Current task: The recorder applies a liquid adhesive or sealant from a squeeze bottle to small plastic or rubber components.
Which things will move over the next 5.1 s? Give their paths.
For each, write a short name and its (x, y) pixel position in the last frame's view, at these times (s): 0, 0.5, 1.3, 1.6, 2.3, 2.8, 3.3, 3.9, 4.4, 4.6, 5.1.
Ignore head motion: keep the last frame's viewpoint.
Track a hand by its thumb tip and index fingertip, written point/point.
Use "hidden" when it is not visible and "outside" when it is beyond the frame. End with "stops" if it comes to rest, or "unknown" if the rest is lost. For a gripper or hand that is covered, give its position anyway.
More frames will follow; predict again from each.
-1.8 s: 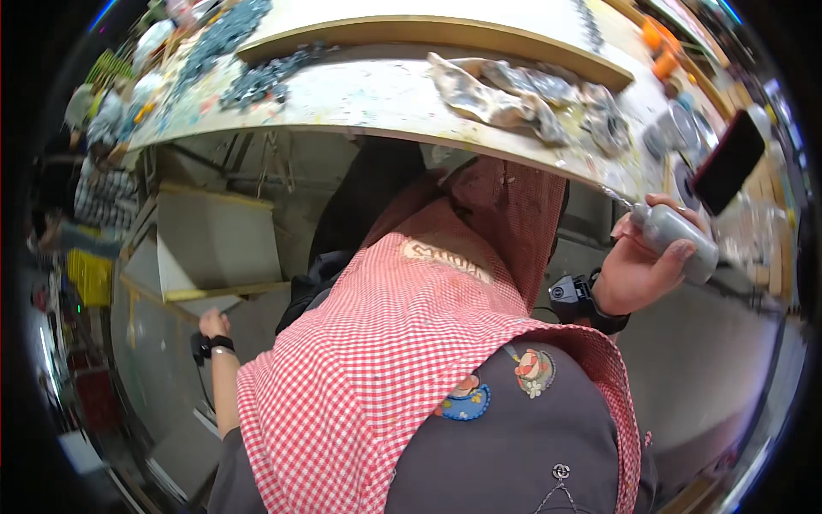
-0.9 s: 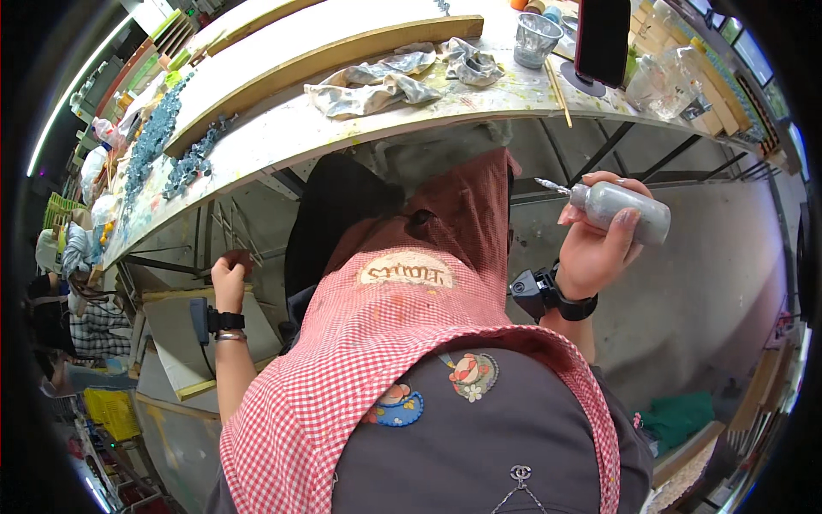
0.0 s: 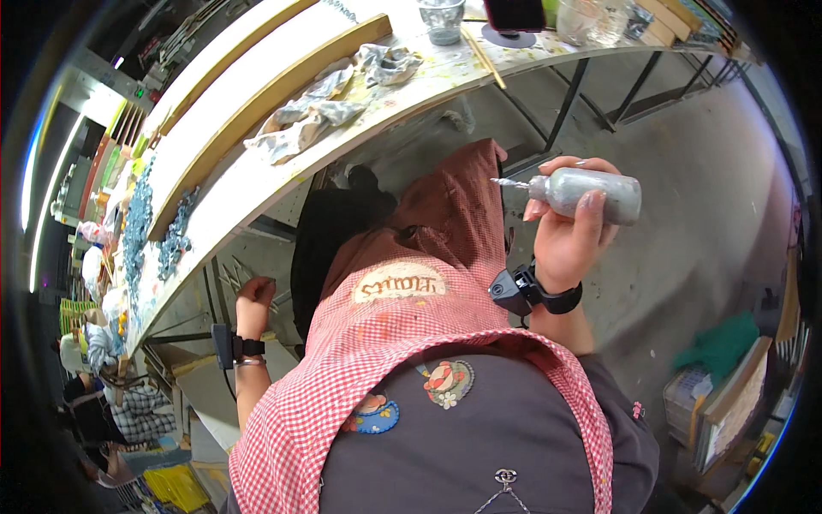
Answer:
squeeze bottle of silver liquid: (587, 195) (616, 218) (609, 245) (602, 255) (599, 263) (601, 263) (599, 261) (613, 256) (599, 244) (597, 234) (594, 249)
left hand: (273, 288)/(270, 283) (352, 207)/(349, 189) (345, 87)/(321, 83) (347, 75)/(322, 69) (341, 68)/(309, 62) (361, 83)/(330, 70) (345, 65)/(317, 58) (362, 78)/(333, 65) (391, 148)/(372, 130) (386, 175)/(382, 153) (366, 211)/(364, 198)
right hand: (601, 194)/(587, 160) (619, 217)/(619, 194) (621, 245)/(613, 239) (615, 253)/(604, 249) (613, 260)/(599, 259) (614, 260)/(601, 257) (613, 258)/(600, 256) (627, 254)/(616, 250) (615, 243)/(605, 233) (613, 238)/(604, 217) (611, 251)/(601, 219)

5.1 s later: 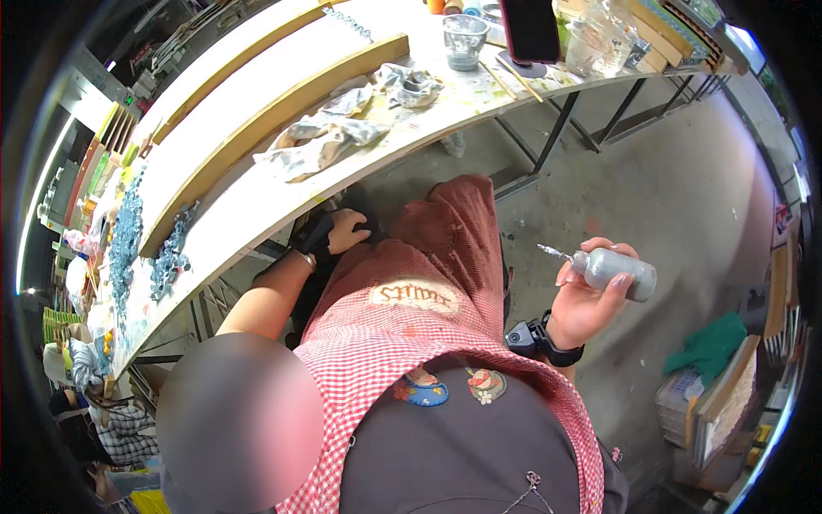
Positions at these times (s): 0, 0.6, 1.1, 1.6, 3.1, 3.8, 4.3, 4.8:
squeeze bottle of silver liquid: (615, 274) (590, 259) (583, 251) (590, 258) (590, 261) (595, 263) (630, 266) (600, 270)
left hand: (368, 235)/(365, 221) (359, 246)/(355, 233) (355, 243)/(352, 230) (356, 248)/(353, 235) (350, 256)/(348, 242) (368, 244)/(366, 230) (403, 182)/(400, 163) (364, 101)/(345, 88)
right hand: (632, 275)/(620, 245) (609, 260)/(596, 226) (598, 249)/(587, 219) (609, 258)/(593, 224) (607, 265)/(588, 230) (606, 267)/(597, 236) (639, 271)/(630, 248) (613, 272)/(602, 263)

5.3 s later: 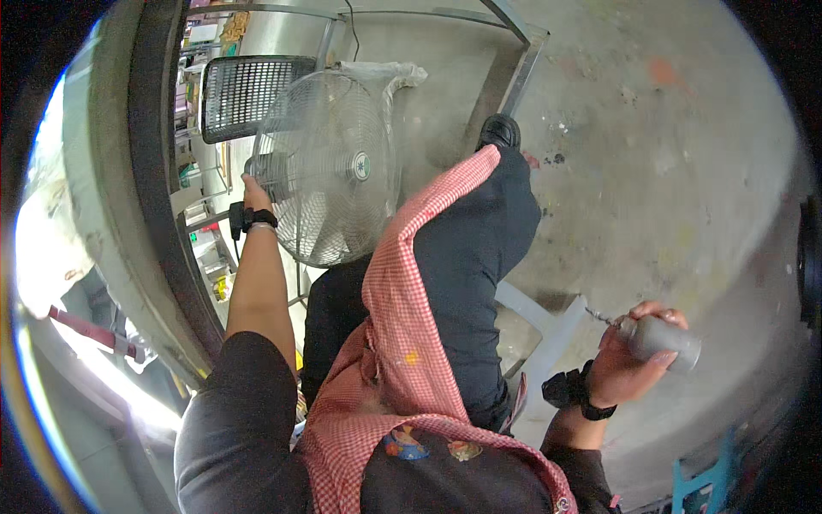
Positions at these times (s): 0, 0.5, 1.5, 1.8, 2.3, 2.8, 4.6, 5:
squeeze bottle of silver liquid: (660, 342) (669, 340) (646, 448) outside outside (384, 510) (235, 431) (246, 420)
small blue-gray plastic component: hidden hidden hidden hidden hidden hidden (289, 416) (275, 404)
left hand: (243, 173)/(254, 182) (220, 184)/(221, 187) (400, 257)/(395, 250) (421, 296)/(408, 286) (300, 403)/(283, 404) (305, 402)/(287, 393) (293, 420)/(287, 418) (282, 410)/(271, 406)
right hand: (680, 352)/(671, 314) (692, 354)/(676, 314) (656, 481)/(671, 423) outside outside outside/(351, 487) (223, 453)/(215, 401) (240, 437)/(235, 394)

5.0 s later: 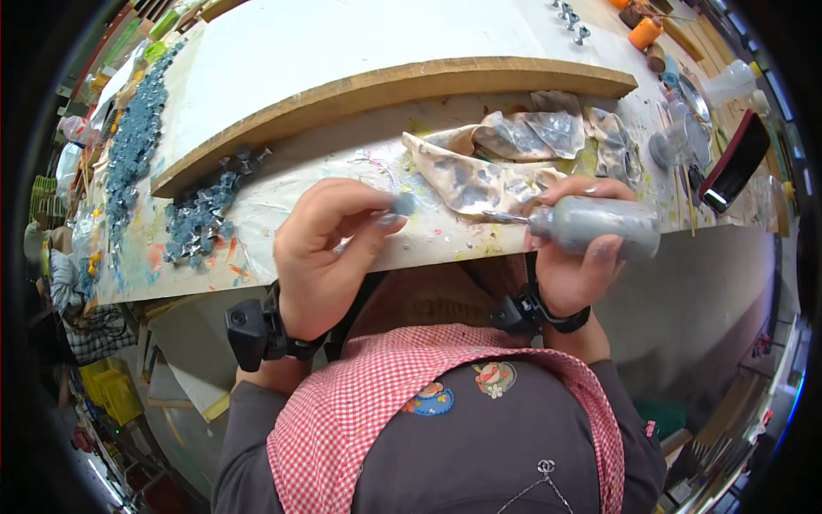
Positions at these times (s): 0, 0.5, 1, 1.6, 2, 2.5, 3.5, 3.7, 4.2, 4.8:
squeeze bottle of silver liquid: (598, 227) (579, 242) (562, 233) (559, 231) (562, 237) (555, 232) (575, 243) (566, 244) stops
small blue-gray plastic component: (403, 204) (441, 224) (446, 232) stops
left hand: (379, 223)/(378, 198) (414, 236)/(428, 214) (408, 238)/(420, 215) (417, 243)/(422, 215) (411, 243)/(421, 217) (415, 244)/(420, 216) (413, 243)/(437, 227) (412, 247)/(436, 231) (412, 247)/(434, 230) (412, 245)/(428, 228)
right hand: (622, 248)/(601, 184) (596, 270)/(575, 192) (590, 262)/(555, 180) (587, 248)/(552, 174) (597, 274)/(563, 181) (578, 265)/(560, 173) (616, 293)/(591, 186) (594, 305)/(572, 194) (604, 308)/(578, 197) (602, 311)/(573, 195)

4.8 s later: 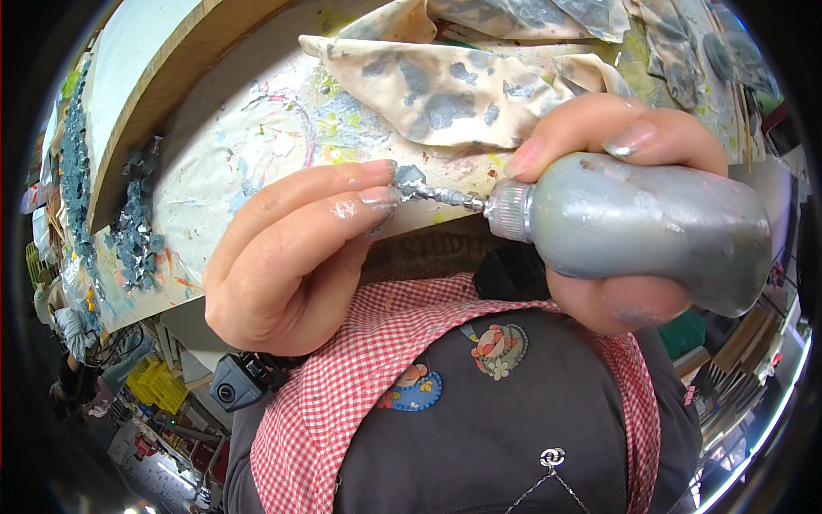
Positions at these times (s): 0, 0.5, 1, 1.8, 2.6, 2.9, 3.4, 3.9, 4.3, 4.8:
squeeze bottle of silver liquid: (638, 227) (641, 231) (632, 237) (640, 216) (642, 235) (640, 235) (659, 241) (636, 241) (667, 228) (660, 224)
small blue-gray plastic component: (408, 181) (405, 197) (408, 194) (406, 195) (405, 204) (406, 205) (400, 200) (392, 195) (397, 182) (397, 183)
left hand: (360, 213)/(369, 192) (372, 217)/(360, 180) (357, 213)/(358, 186) (375, 217)/(355, 185) (343, 215)/(348, 188) (342, 215)/(344, 186) (346, 220)/(337, 186) (350, 222)/(336, 188) (362, 219)/(344, 202) (360, 217)/(347, 201)
right hand: (673, 361)/(662, 131) (687, 363)/(675, 130) (659, 372)/(654, 133) (672, 334)/(651, 110) (664, 369)/(672, 135) (658, 370)/(660, 135) (647, 344)/(688, 133) (631, 353)/(648, 149) (680, 346)/(677, 136) (687, 353)/(679, 115)

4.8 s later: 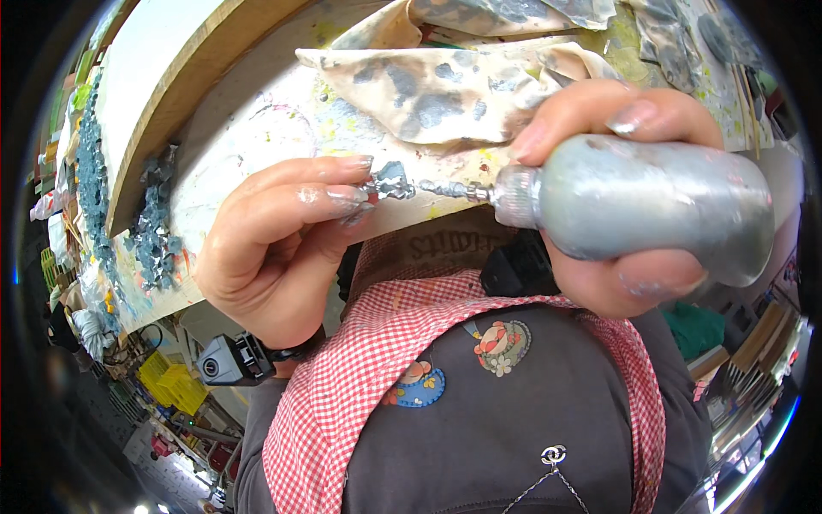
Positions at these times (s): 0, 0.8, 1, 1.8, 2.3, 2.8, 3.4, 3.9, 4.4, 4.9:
squeeze bottle of silver liquid: (643, 204) (651, 226) (632, 225) (659, 230) (658, 222) (652, 231) (623, 201) (624, 203) (617, 204) (634, 209)
small blue-gray plastic component: (390, 181) (403, 180) (399, 183) (398, 181) (404, 172) (387, 175) (407, 195) (406, 196) (405, 196) (402, 190)
left hand: (359, 214)/(342, 198) (366, 216)/(348, 185) (364, 215)/(345, 182) (363, 225)/(364, 198) (365, 228)/(388, 213) (361, 212)/(350, 179) (355, 199)/(359, 170) (352, 204)/(359, 177) stops
right hand: (685, 343)/(652, 88) (651, 355)/(663, 133) (647, 356)/(653, 128) (679, 344)/(677, 141) (684, 340)/(675, 128) (677, 349)/(681, 143) (691, 324)/(633, 89) (696, 319)/(634, 90) (664, 312)/(619, 76) (678, 339)/(651, 100)

